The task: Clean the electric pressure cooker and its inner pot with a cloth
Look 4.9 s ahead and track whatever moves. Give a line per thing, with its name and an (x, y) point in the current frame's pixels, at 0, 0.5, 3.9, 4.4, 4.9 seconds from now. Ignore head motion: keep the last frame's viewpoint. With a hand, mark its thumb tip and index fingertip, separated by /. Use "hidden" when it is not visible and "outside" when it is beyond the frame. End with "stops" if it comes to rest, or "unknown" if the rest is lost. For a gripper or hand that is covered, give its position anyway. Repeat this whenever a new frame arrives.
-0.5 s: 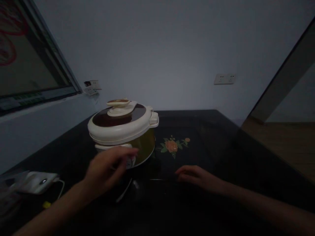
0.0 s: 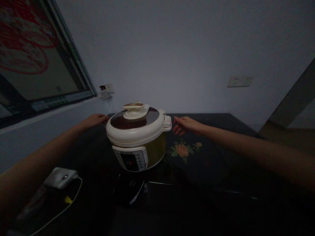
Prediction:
cream and brown electric pressure cooker: (138, 140) (137, 140) (133, 139) stops
right hand: (173, 118)/(171, 125) (168, 115)/(168, 130) (179, 117)/(180, 124) (179, 116)/(180, 124) unknown

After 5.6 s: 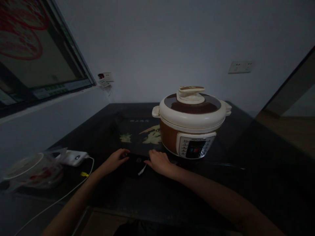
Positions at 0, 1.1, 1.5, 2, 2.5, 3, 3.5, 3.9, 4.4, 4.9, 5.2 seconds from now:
black cloth with white edge: (135, 165) (196, 181) (197, 182) (191, 182) (197, 174) stops
left hand: (129, 158)/(130, 154) (185, 175)/(183, 173) (179, 181)/(181, 180) (182, 190)/(183, 180) (167, 149)/(168, 148) (149, 107)/(148, 112) (154, 106)/(156, 108) (154, 106)/(156, 108) (154, 106)/(155, 108) (155, 105)/(156, 107) (152, 104)/(153, 102)
right hand: (145, 162)/(148, 157) (206, 176)/(205, 170) (209, 179)/(203, 174) (206, 191)/(197, 187) (217, 168)/(215, 174) (234, 102)/(228, 110) (222, 103)/(219, 110) (222, 105)/(219, 110) (222, 104)/(220, 110) (226, 104)/(223, 112) (237, 84)/(231, 83)

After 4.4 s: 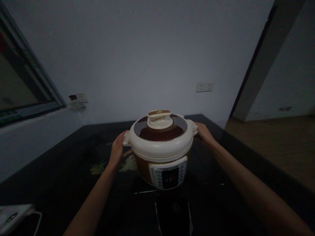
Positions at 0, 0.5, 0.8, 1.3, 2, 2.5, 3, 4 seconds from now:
left hand: (124, 133)/(129, 132) (126, 131)/(130, 131) (123, 131)/(125, 127) (128, 138)/(128, 132) (128, 138)/(131, 130) (128, 138)/(131, 129) (137, 144)/(132, 131) (143, 149)/(132, 134)
right hand: (191, 124)/(191, 128) (194, 124)/(193, 131) (198, 107)/(194, 106) (149, 121)/(152, 115) (146, 118)/(150, 115) stops

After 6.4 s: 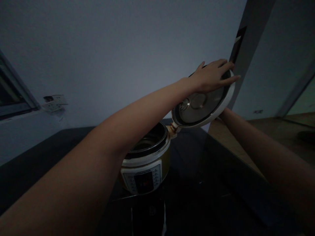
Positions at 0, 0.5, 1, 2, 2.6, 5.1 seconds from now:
hinged pressure cooker lid: (204, 100) (205, 100) (204, 97) (172, 109) stops
black inner pot: hidden hidden (138, 137) (139, 136) (138, 137) outside
left hand: (235, 80)/(235, 72) (236, 84)/(241, 71) (188, 88)/(198, 79) (119, 127)/(114, 133) (120, 128)/(115, 134) unknown

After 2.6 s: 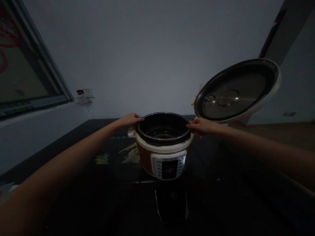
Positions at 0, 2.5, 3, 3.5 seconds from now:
black inner pot: (163, 128) (48, 214) (87, 197) (94, 196)
right hand: (185, 125)/(193, 131) (110, 196)/(123, 192) (129, 188)/(137, 187) (130, 187)/(138, 187)

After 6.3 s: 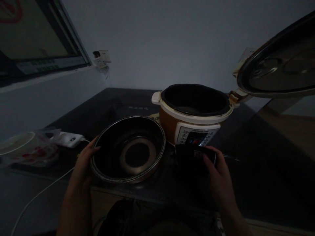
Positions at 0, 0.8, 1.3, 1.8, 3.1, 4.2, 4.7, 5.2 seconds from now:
black inner pot: (129, 149) (126, 156) hidden hidden (141, 166) (144, 166) hidden hidden
black cloth with white edge: (194, 158) (174, 165) (195, 170) (158, 182) (148, 179) (127, 190) (126, 193) (127, 189)
left hand: (105, 145)/(104, 134) (96, 164)/(84, 141) unknown
right hand: (202, 154)/(203, 148) (174, 159)/(169, 158) (196, 171)/(195, 167) (165, 197)/(151, 184) (150, 184)/(148, 175) (112, 192)/(102, 175) (121, 210)/(111, 187) (123, 197)/(113, 189)

